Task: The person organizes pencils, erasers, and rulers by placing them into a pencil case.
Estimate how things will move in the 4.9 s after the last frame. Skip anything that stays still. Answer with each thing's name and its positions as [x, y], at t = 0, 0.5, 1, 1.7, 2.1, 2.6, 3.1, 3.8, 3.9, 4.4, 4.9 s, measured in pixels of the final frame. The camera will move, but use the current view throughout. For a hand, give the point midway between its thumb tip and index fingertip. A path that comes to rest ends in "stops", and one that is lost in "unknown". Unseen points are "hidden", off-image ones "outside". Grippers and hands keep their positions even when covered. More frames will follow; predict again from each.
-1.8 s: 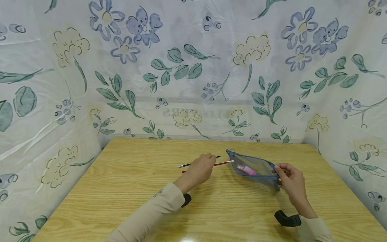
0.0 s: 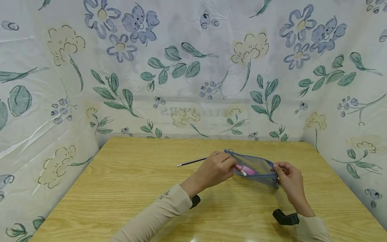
red pencil: [229, 163] [232, 166] [236, 168] [240, 167] [241, 166] [244, 167] [245, 167] stops
left hand: [224, 165] [224, 167] [228, 170] [232, 166] [235, 165] [238, 166] [240, 167] [243, 167] stops

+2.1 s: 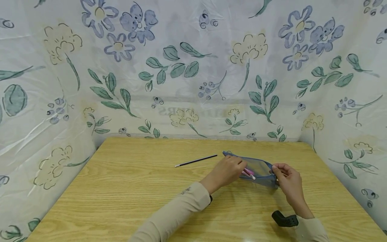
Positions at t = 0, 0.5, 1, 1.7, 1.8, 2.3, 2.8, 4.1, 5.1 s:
red pencil: [239, 167] [242, 167] [244, 168] [248, 169] [248, 169] [247, 168] [246, 168] [251, 168] [251, 168]
left hand: [234, 165] [237, 166] [239, 167] [241, 167] stops

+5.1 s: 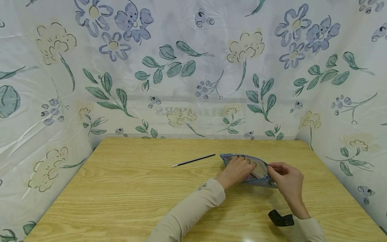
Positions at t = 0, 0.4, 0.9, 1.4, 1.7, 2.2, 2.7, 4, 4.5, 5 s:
blue mesh pencil case: [255, 171] [254, 171] [253, 171] [250, 171] [249, 170] [247, 170] [244, 170] stops
red pencil: [249, 167] [248, 167] [248, 167] [247, 166] [246, 165] [246, 166] [243, 165] stops
left hand: [240, 167] [239, 167] [240, 168] [237, 167] [235, 165] [224, 160] [212, 157] [192, 155] [190, 157] [189, 159]

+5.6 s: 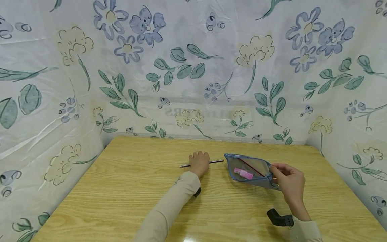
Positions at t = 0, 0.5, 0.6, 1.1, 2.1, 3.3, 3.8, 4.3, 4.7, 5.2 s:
dark blue pencil: [201, 163] [201, 165] [201, 165] [202, 164] [200, 165] [201, 162] [202, 159] [206, 159] [213, 159] [221, 159]
left hand: [196, 160] [195, 162] [195, 162] [196, 162] [194, 164] [192, 160] [192, 158] [198, 157] [205, 157] [212, 157]

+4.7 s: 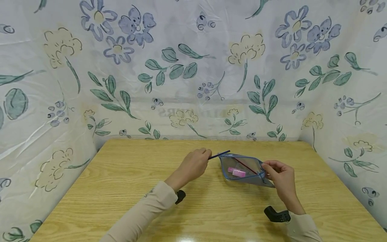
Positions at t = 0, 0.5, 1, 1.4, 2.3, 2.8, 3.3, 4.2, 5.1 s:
dark blue pencil: [207, 159] [215, 158] [220, 159] [225, 159] [231, 160] [235, 161] [238, 165] [239, 169] [241, 168]
left hand: [199, 157] [206, 157] [212, 157] [216, 159] [222, 159] [226, 161] [229, 165] [233, 170] [232, 169]

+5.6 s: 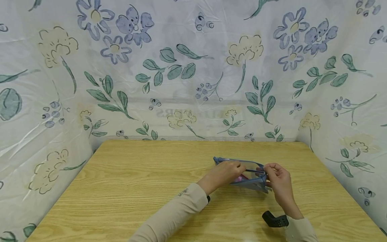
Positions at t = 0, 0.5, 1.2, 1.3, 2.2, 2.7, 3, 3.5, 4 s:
blue mesh pencil case: [244, 174] [243, 174] [241, 176] [241, 175] [240, 175] [240, 175] [239, 175] [236, 174] hidden
left hand: [230, 170] [229, 172] [228, 177] [228, 177] [225, 176] [222, 169] [216, 163] [210, 162] unknown

